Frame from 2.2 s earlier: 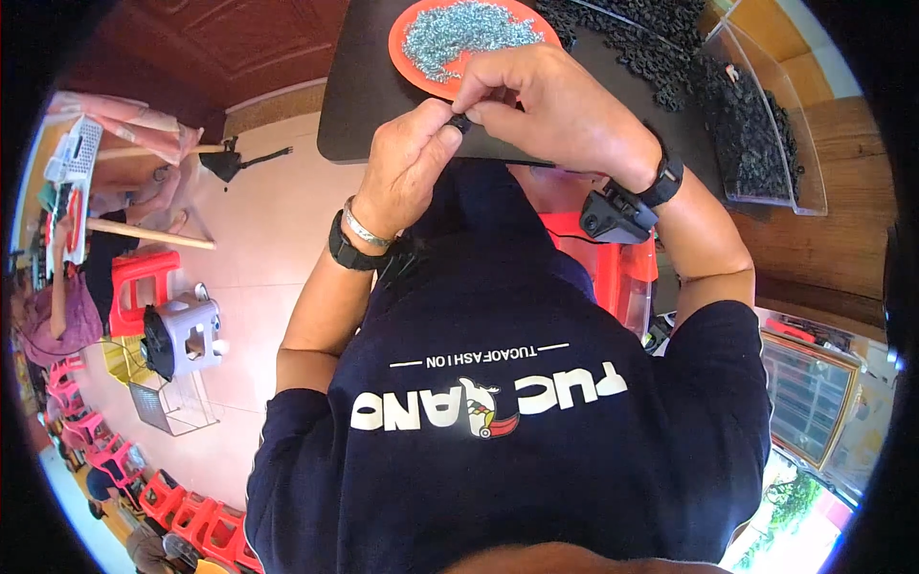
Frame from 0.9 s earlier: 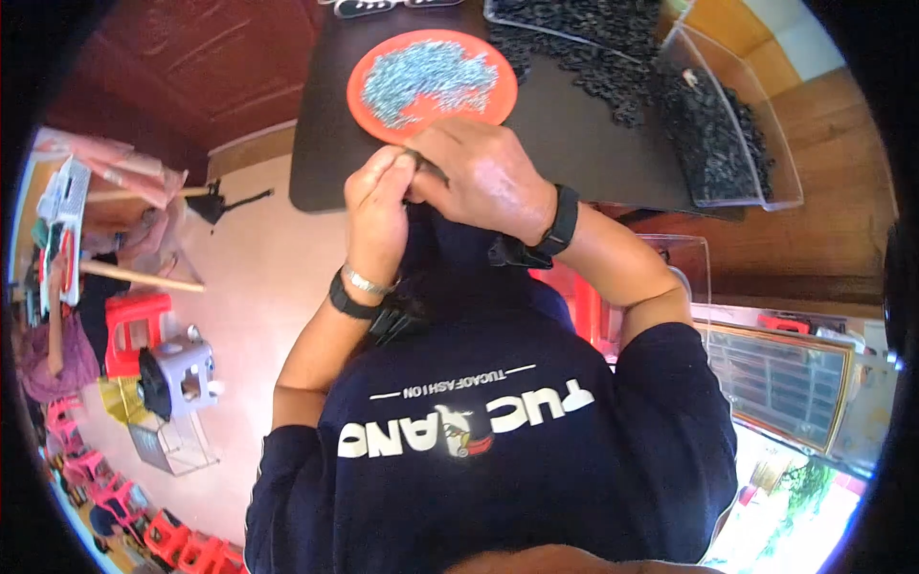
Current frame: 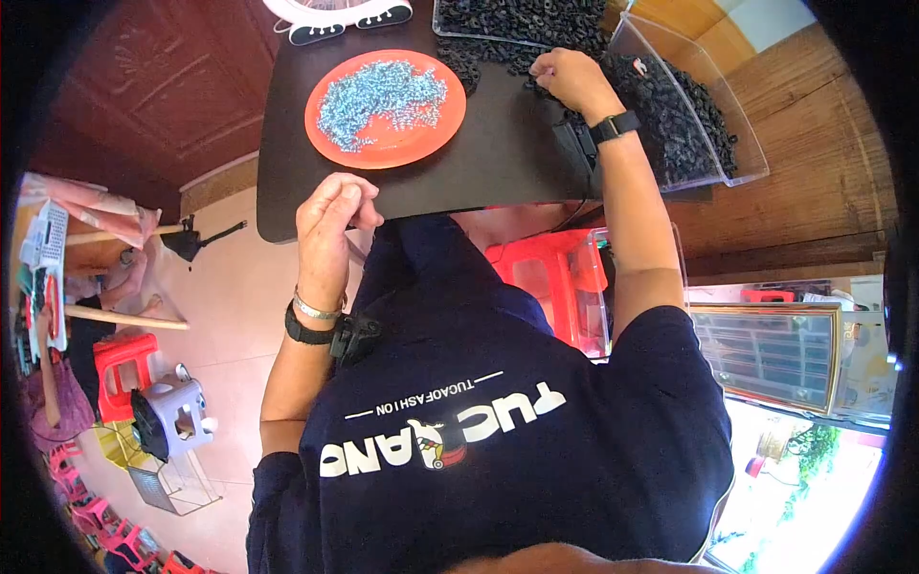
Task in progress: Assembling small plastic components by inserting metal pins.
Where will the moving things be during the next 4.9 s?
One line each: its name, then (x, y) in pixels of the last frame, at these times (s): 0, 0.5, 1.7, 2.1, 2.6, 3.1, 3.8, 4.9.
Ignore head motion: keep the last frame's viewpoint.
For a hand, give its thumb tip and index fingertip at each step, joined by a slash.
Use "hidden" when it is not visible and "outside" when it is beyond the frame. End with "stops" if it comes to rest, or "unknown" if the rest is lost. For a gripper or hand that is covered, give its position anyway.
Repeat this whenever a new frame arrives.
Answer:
small black plastic part: hidden (531, 74) (345, 182) (366, 154) (389, 117) (357, 102) (348, 114) (360, 165)
small metal pin: hidden hidden hidden (398, 95) (381, 104) (368, 99) hidden (362, 162)
left hand: (352, 185)/(373, 193) (365, 189)/(384, 195) (345, 191)/(358, 189) (360, 161)/(373, 159) (384, 126)/(393, 123) (344, 102)/(365, 113) (342, 116)/(361, 125) (352, 171)/(377, 171)
right hand: (541, 79)/(539, 70) (533, 77)/(530, 70) (394, 129)/(393, 124) (400, 91)/(394, 97) (381, 105)/(377, 108) (380, 100)/(376, 91) (388, 91)/(386, 95) (488, 95)/(482, 78)

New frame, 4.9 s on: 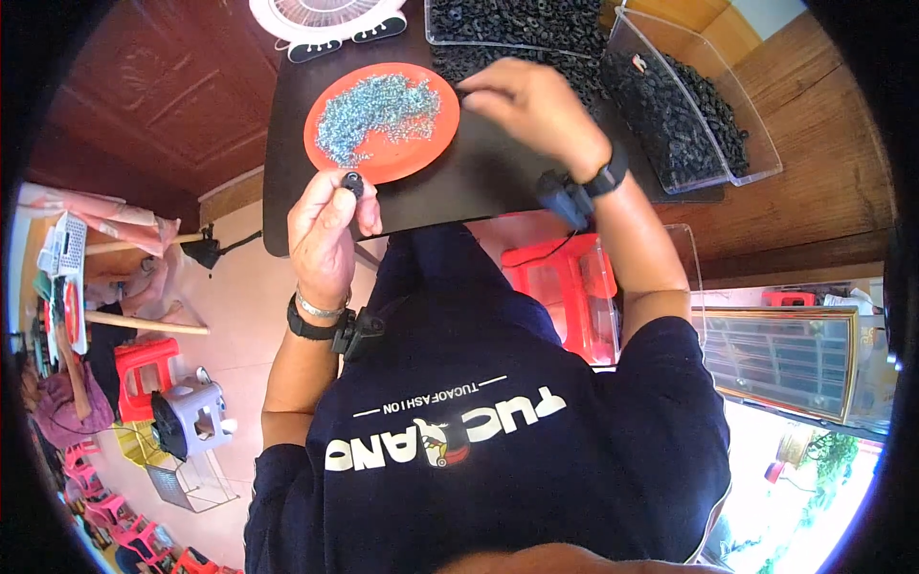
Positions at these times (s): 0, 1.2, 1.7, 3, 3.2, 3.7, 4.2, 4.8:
small black plastic part: (352, 184) (369, 189) (366, 198) (354, 200) (357, 194) (358, 193) (359, 201) (354, 182)
small black plastic part: hidden (405, 142) (369, 191) (358, 194) (359, 189) (362, 186) (360, 196) (353, 178)
left hand: (343, 190)/(370, 188) (365, 194)/(383, 194) (363, 205)/(373, 199) (351, 204)/(359, 201) (354, 199)/(362, 196) (355, 199)/(363, 194) (358, 205)/(365, 210) (348, 185)/(369, 191)
right hand: (482, 105)/(476, 87) (408, 135)/(397, 135) (371, 182)/(366, 185) (365, 191)/(367, 191) (370, 184)/(370, 185) (374, 180)/(375, 180) (369, 190)/(375, 188) (357, 174)/(362, 171)

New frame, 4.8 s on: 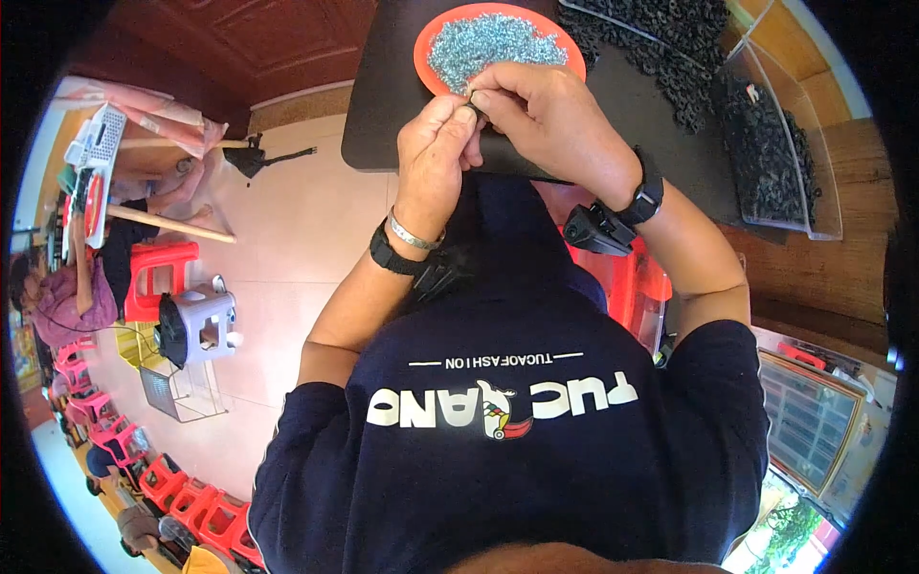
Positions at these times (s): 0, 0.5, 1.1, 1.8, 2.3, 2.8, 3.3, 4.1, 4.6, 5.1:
small black plastic part: (471, 109) (471, 107) (471, 113) (474, 110) (484, 143) (492, 145) (477, 139) (487, 153) (478, 142) (468, 157)
small black plastic part: (474, 103) (473, 99) (476, 106) (478, 104) (491, 138) (499, 138) (486, 132) (495, 148) (485, 138) (475, 153)
left hand: (465, 110)/(483, 123) (466, 111)/(483, 120) (467, 116)/(483, 118) (471, 111)/(487, 119) (477, 144)/(481, 151) (492, 152)/(488, 149) (474, 144)/(488, 150) (480, 154)/(488, 161) (472, 148)/(477, 148) (469, 161)/(468, 160)
right hand: (482, 100)/(483, 99) (482, 94)/(480, 104) (482, 98)/(477, 111) (486, 99)/(484, 105) (503, 134)/(507, 139) (513, 142)/(512, 139) (502, 126)/(504, 127) (512, 146)/(514, 145) (505, 126)/(509, 124) (493, 142)/(503, 139)

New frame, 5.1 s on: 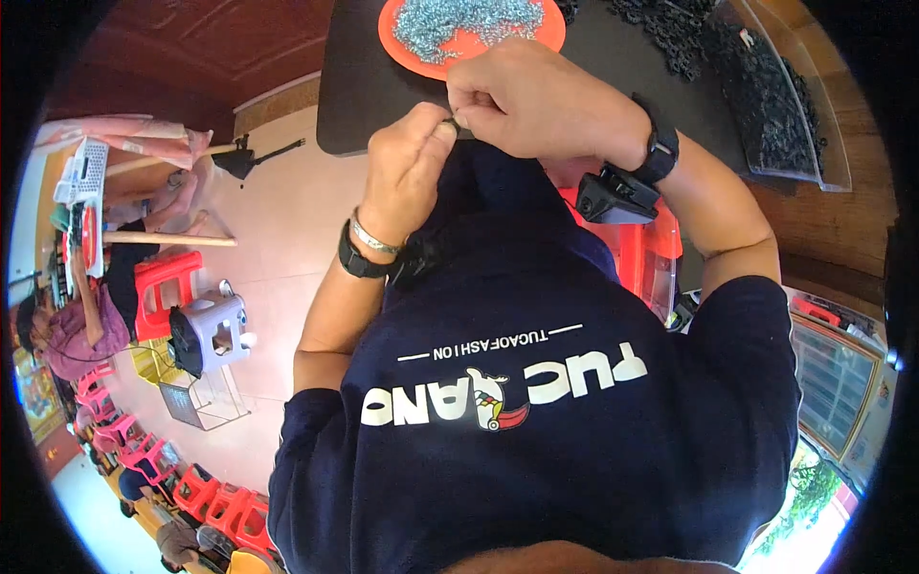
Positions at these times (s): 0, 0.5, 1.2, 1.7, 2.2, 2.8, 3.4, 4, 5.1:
small black plastic part: (449, 125) (450, 97) hidden hidden hidden hidden hidden hidden hidden
small black plastic part: (455, 121) (455, 91) hidden hidden hidden hidden hidden hidden hidden
small black plastic part: hidden hidden hidden hidden hidden hidden (568, 32) (489, 105) (445, 88)
left hand: (450, 129)/(450, 128) (446, 101)/(459, 108) (458, 89)/(482, 93) (474, 94)/(497, 105) (377, 67)/(402, 73) (383, 77)/(399, 81) (472, 79)/(491, 79) (483, 112)/(504, 122) (442, 94)/(450, 95)
right hand: (473, 106)/(483, 102) (469, 95)/(468, 86) (472, 108)/(482, 87) (493, 116)/(501, 89) unknown

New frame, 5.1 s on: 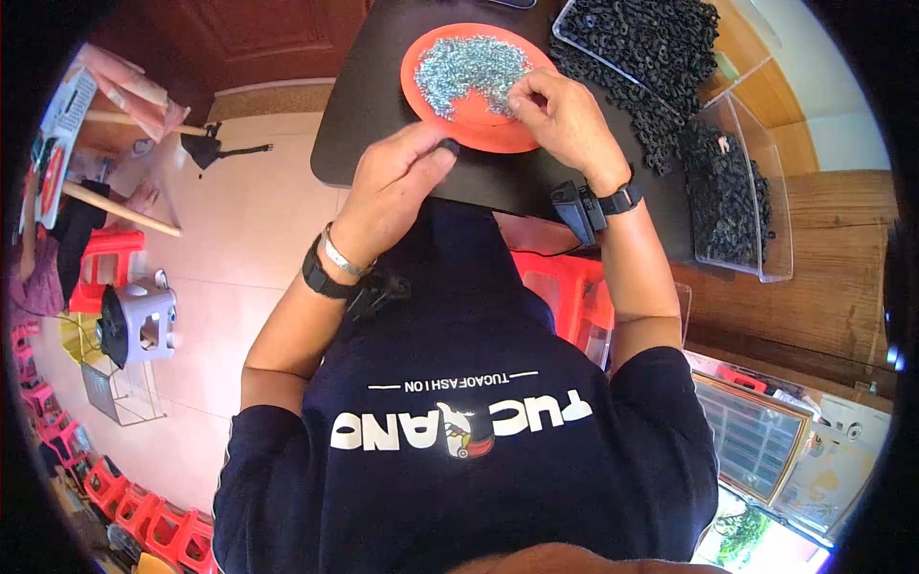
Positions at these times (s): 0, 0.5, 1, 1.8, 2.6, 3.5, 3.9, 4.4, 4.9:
small black plastic part: (448, 148) (498, 82) (485, 63) (475, 68) (440, 84) (466, 152) (472, 143) (466, 150) (467, 156)
small metal pin: hidden (503, 72) (488, 57) hidden hidden hidden hidden hidden hidden
small black plastic part: hidden hidden hidden hidden hidden (594, 85) (517, 110) (480, 140) (476, 149)
left hand: (445, 153)/(449, 154) (494, 92)/(488, 92) (481, 64)/(485, 81) (476, 70)/(478, 77) (435, 81)/(450, 95) (459, 153)/(470, 168) (470, 147)/(477, 159) (461, 160)/(469, 138) (468, 167)/(468, 162)
right hand: (517, 100)/(522, 96) (506, 75)/(504, 74) (491, 55)/(486, 82) (508, 52)/(496, 49) (551, 66)/(547, 45) (601, 88)/(593, 83) (530, 107)/(512, 101) (490, 140)/(478, 134) (485, 150)/(478, 140)

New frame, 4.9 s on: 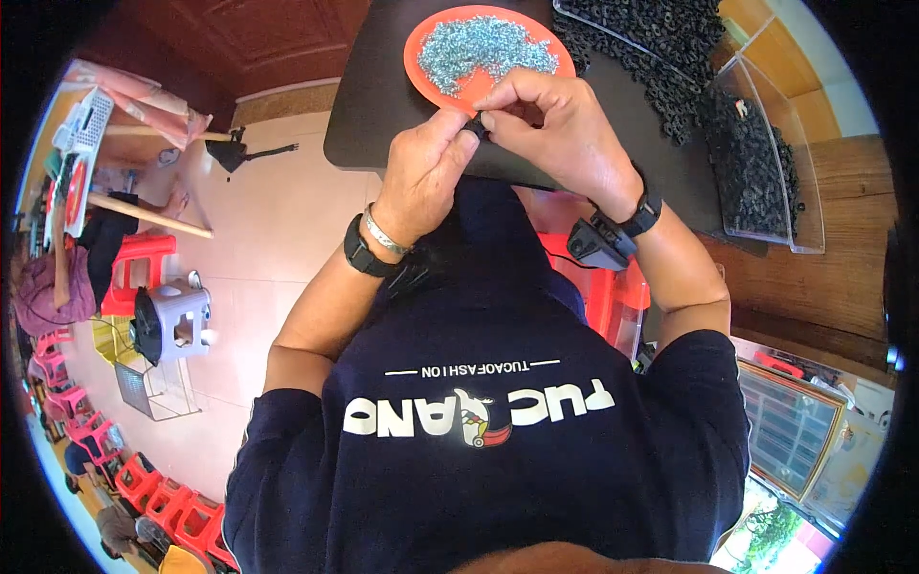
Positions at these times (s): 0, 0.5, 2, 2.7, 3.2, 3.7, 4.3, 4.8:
small black plastic part: (474, 128) (460, 131) (456, 108) (461, 110) (455, 89) (438, 107) (443, 103) (454, 123)
small black plastic part: (481, 119) (465, 124) (457, 97) (469, 109) (463, 86) (483, 69) (455, 96) (464, 109)
left hand: (475, 137)/(477, 134) (459, 144)/(461, 134) (448, 106)/(469, 119) (453, 110)/(474, 116) (439, 87)/(469, 97) (414, 93)/(452, 115) (441, 107)/(464, 107) (454, 124)/(467, 132)
right hand: (490, 119)/(482, 111) (478, 127)/(476, 117) (458, 125)/(460, 86) (466, 127)/(457, 94) (464, 110)/(450, 78) (482, 80)/(472, 66) (463, 103)/(462, 104) (478, 102)/(464, 102)

